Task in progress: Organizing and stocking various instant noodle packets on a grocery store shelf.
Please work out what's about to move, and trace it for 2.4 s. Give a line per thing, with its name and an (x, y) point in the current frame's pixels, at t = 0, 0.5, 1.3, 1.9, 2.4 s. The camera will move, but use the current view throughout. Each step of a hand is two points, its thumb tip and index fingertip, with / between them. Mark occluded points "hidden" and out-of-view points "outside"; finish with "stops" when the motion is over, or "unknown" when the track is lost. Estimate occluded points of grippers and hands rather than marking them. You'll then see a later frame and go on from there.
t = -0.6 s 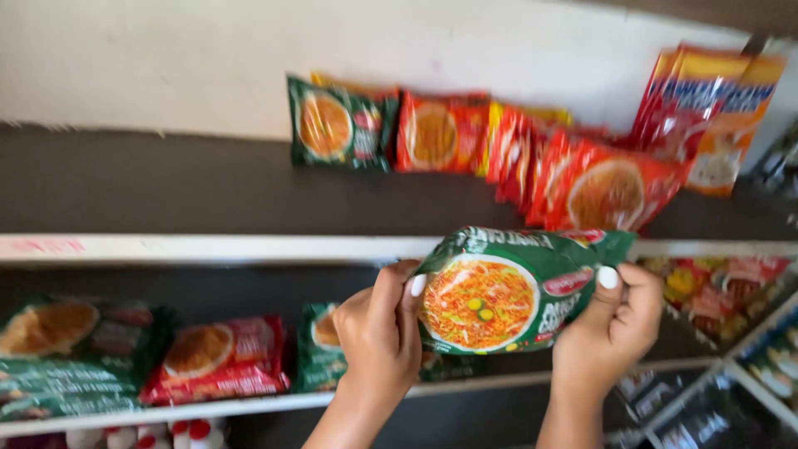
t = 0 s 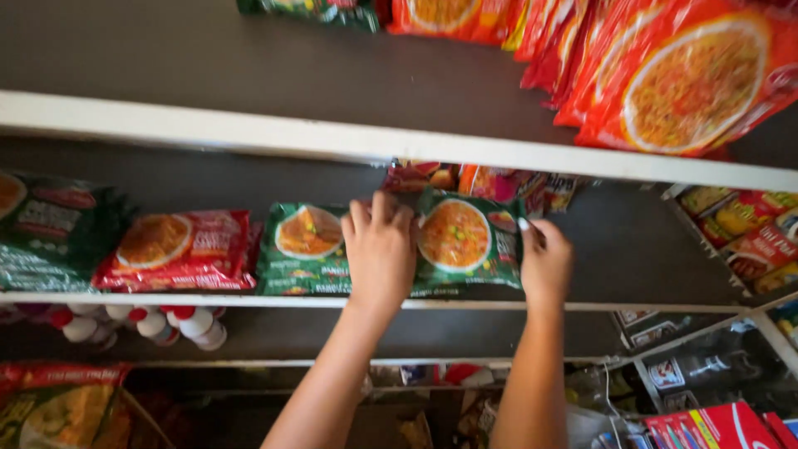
green pancit canton noodle packet: (466, 239) (430, 251) (437, 250) (457, 299) (457, 299)
left hand: (417, 219)/(406, 217) (384, 225)/(375, 210) (414, 257)/(410, 232) (452, 272)/(455, 254) outside
right hand: (527, 224)/(529, 225) (461, 234)/(464, 237) (463, 235)/(452, 238) (500, 246)/(489, 236) outside

